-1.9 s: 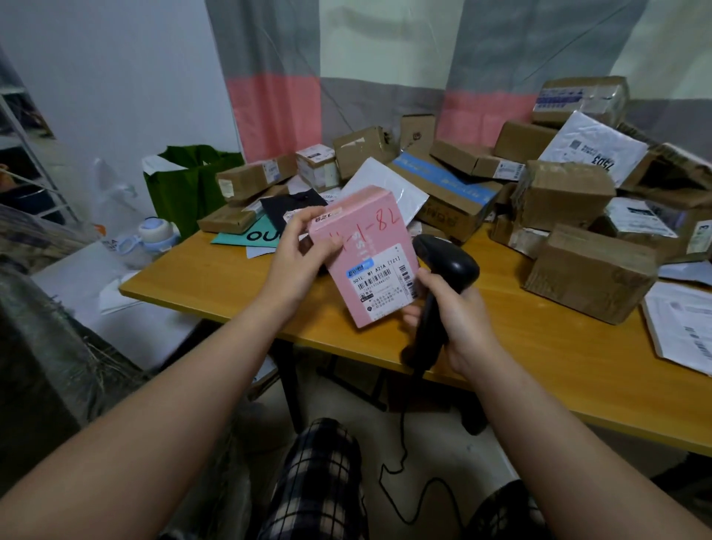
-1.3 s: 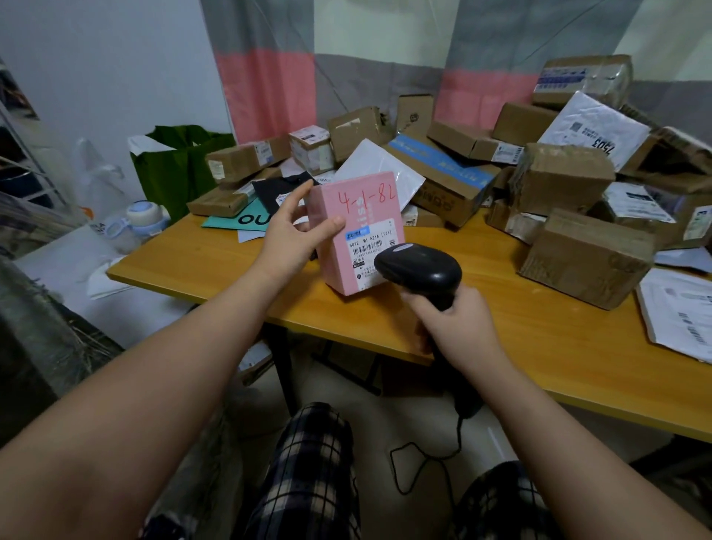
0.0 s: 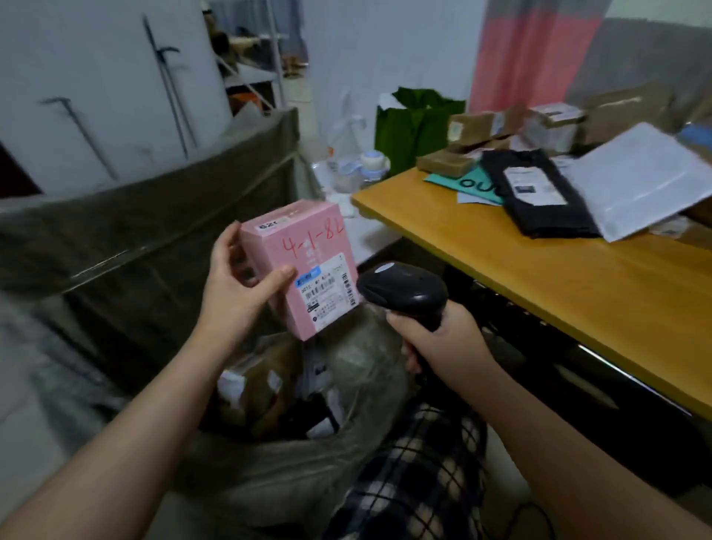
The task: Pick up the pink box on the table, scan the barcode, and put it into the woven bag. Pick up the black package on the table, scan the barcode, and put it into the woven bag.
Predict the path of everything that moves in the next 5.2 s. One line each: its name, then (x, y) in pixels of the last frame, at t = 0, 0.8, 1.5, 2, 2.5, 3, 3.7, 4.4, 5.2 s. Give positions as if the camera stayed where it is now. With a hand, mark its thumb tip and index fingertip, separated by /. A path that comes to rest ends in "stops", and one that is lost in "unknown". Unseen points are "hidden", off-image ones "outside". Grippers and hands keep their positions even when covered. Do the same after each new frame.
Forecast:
pink box: (303, 267) (306, 398) hidden hidden hidden hidden hidden (298, 393) (298, 393)
black barcode scanner: (408, 296) (377, 340) (661, 229) (689, 220) outside outside (705, 224) (445, 271) (295, 338)
black plastic package: (536, 191) (536, 191) (536, 191) (546, 173) (636, 191) (611, 215) (602, 216) (377, 229) (211, 362)
left hand: (293, 271)/(241, 222) (329, 363)/(306, 318) (534, 222)/(512, 208) (528, 197)/(522, 201) (578, 222)/(573, 200) (599, 154)/(599, 151) (588, 156)/(589, 154) (351, 185)/(360, 177) (203, 334)/(199, 343)
right hand: (387, 315)/(398, 325) (363, 352)/(378, 358) (630, 226)/(628, 244) (651, 218)/(650, 229) (663, 206)/(679, 196) (667, 215)/(698, 210) (677, 221)/(662, 258) (421, 289)/(429, 294) (283, 358)/(299, 364)

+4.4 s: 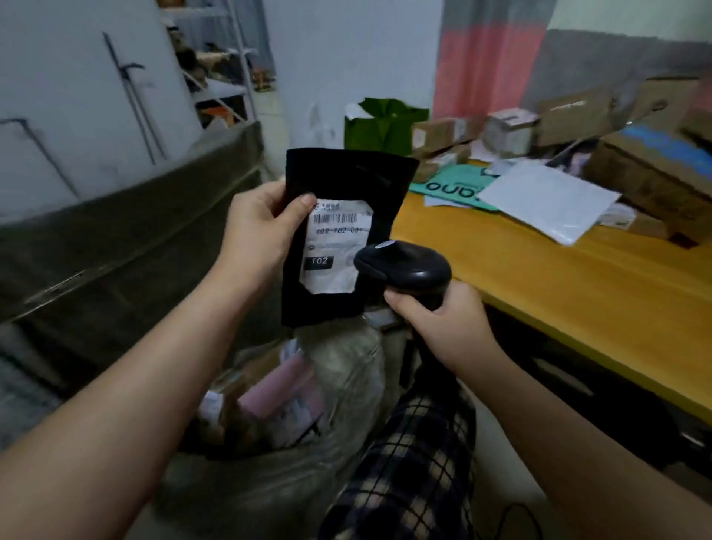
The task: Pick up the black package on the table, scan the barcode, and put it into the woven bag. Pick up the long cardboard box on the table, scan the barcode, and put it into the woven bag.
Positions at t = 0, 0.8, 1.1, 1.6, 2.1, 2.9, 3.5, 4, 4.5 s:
black barcode scanner: (407, 274) (267, 350) (314, 345) (452, 241) (488, 113) (487, 198) (570, 211) (645, 237) (701, 162)
black plastic package: (337, 236) (185, 380) hidden hidden hidden hidden hidden hidden hidden
long cardboard box: (447, 133) (447, 133) (447, 133) (447, 133) (445, 129) (445, 163) (490, 169) (533, 221) (597, 127)
left hand: (310, 195)/(319, 186) (172, 354)/(168, 363) (241, 349)/(244, 346) (388, 233)/(390, 234) (447, 127)/(434, 103) (438, 186)/(430, 157) (472, 210)/(439, 177) (482, 222)/(465, 191) (599, 208)/(573, 184)
right hand: (386, 292)/(394, 297) (255, 372)/(273, 377) (302, 361)/(316, 364) (431, 250)/(442, 265) (469, 120)/(475, 130) (482, 200)/(486, 210) (551, 222)/(564, 227) (609, 247)/(610, 251) (619, 191)/(645, 169)

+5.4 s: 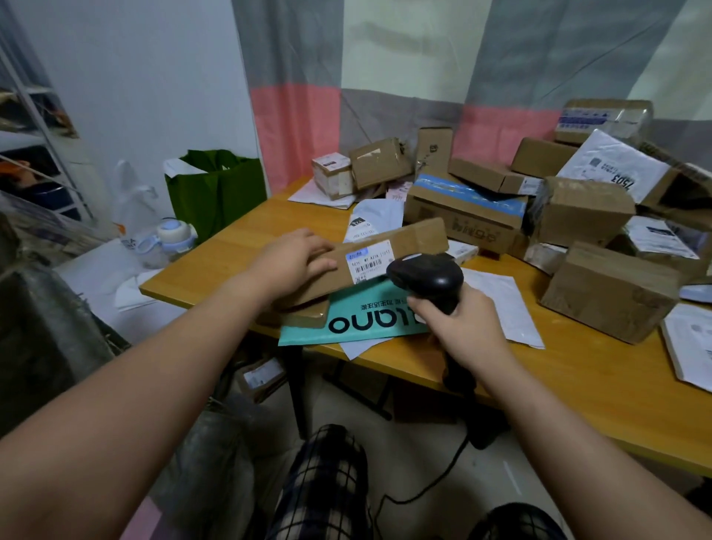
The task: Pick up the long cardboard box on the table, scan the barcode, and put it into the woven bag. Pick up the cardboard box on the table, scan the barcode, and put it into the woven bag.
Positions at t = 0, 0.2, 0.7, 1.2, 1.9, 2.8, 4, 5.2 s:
black barcode scanner: (428, 281) (428, 293) (423, 289) (422, 285) (419, 287) (124, 491) (382, 318) (402, 332)
long cardboard box: (365, 263) (365, 258) (370, 260) (374, 245) (372, 246) (3, 531) outside outside
flat cardboard box: (303, 313) (303, 313) (303, 313) (303, 313) (303, 313) (303, 313) (303, 313) (365, 305)
left hand: (337, 259)/(332, 243) (331, 259)/(330, 241) (342, 270)/(331, 243) (337, 272)/(327, 225) (333, 269)/(325, 226) outside (307, 309)/(280, 291) (335, 312)/(298, 280)
right hand: (405, 292)/(422, 291) (404, 302)/(417, 302) (400, 296)/(413, 300) (400, 293)/(413, 295) (397, 296)/(409, 297) (105, 530)/(129, 523) (359, 328)/(367, 330) (379, 337)/(384, 331)

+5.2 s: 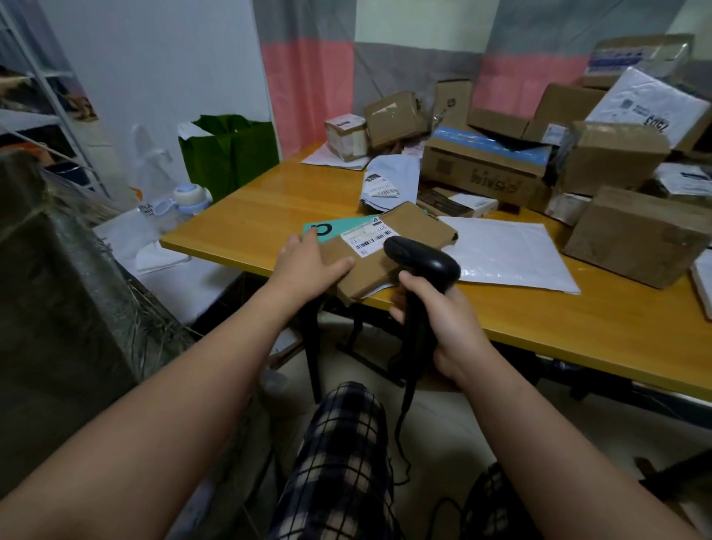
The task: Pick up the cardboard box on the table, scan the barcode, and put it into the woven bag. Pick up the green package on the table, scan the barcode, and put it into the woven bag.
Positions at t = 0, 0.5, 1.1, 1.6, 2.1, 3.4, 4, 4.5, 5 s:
black barcode scanner: (423, 267) (461, 258) (464, 298) (445, 311) (421, 319) (223, 377) (440, 263) (454, 265) (458, 265)
flat cardboard box: (384, 247) (377, 246) (377, 241) (373, 241) (359, 241) (48, 471) hidden hidden hidden
green padded package: (329, 229) (329, 229) (329, 229) (329, 229) (329, 229) (329, 229) (360, 252) (371, 235) (376, 201)
left hand: (353, 256)/(315, 227) (358, 249)/(319, 213) (319, 261)/(310, 251) (316, 267)/(306, 254) (300, 280)/(289, 265) (123, 424)/(97, 402) (367, 297)/(359, 246) (319, 241)/(327, 229) (302, 193)/(320, 177)
right hand: (400, 272)/(403, 268) (438, 298)/(444, 265) (428, 318)/(446, 311) (417, 325)/(429, 342) (392, 338)/(402, 346) (212, 404)/(225, 399) (416, 277)/(425, 266) (430, 275)/(432, 281) (430, 275)/(437, 270)

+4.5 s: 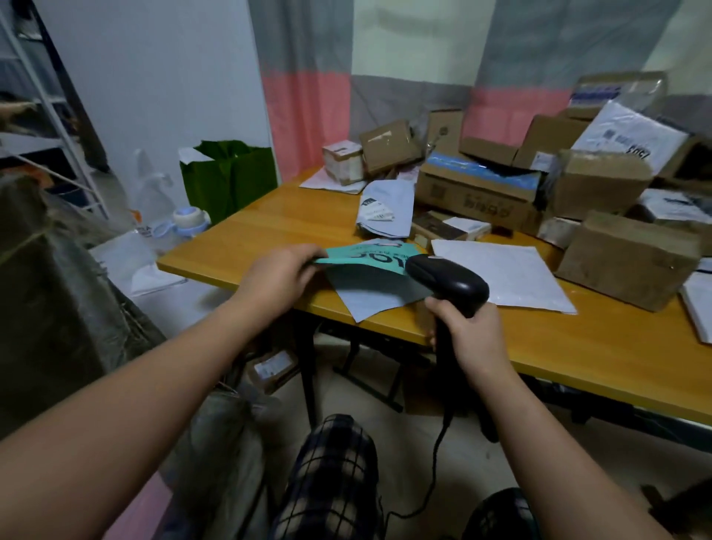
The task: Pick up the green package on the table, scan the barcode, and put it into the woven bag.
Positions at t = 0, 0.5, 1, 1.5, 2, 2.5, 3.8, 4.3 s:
black barcode scanner: (449, 287) (453, 288) (478, 256) (466, 246) (435, 252) (438, 253) (209, 401) (176, 440)
green padded package: (367, 258) (372, 226) (379, 212) (385, 245) (364, 234) (367, 236) outside outside
left hand: (316, 263)/(324, 251) (300, 218)/(317, 202) (313, 197)/(313, 188) (329, 238)/(328, 238) (319, 252)/(319, 252) (323, 253)/(323, 251) outside outside
right hand: (425, 298)/(428, 304) (426, 297)/(433, 293) (441, 272)/(453, 251) (438, 272)/(454, 247) (405, 271)/(419, 278) (408, 270)/(417, 280) (187, 440)/(177, 424) (159, 484)/(158, 469)

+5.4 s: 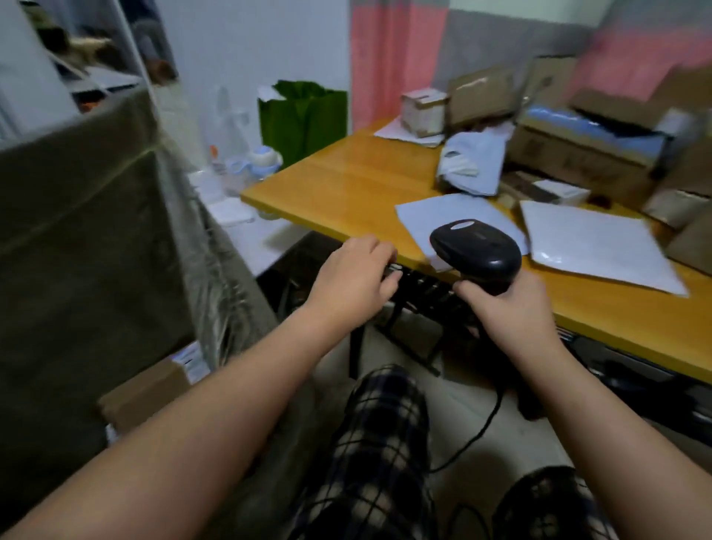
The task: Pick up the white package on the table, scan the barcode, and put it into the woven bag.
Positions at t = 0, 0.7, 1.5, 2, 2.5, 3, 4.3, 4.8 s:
black barcode scanner: (478, 255) (561, 252) (574, 206) (578, 234) (552, 208) (552, 210) (210, 400) (472, 257)
small white plastic package: (451, 220) (455, 230) (467, 191) (475, 193) (460, 200) (464, 200) (116, 501) hidden
left hand: (399, 269)/(390, 254) (418, 231)/(430, 225) (463, 115)/(462, 121) (427, 203)/(430, 206) (418, 201)/(416, 210) (422, 200)/(420, 212) (125, 428)/(106, 435) (380, 276)/(373, 263)
right hand: (456, 284)/(463, 286) (525, 274)/(542, 261) (533, 228)/(552, 199) (538, 244)/(563, 231) (517, 221)/(531, 245) (520, 221)/(520, 246) (198, 429)/(222, 421) (446, 274)/(460, 282)

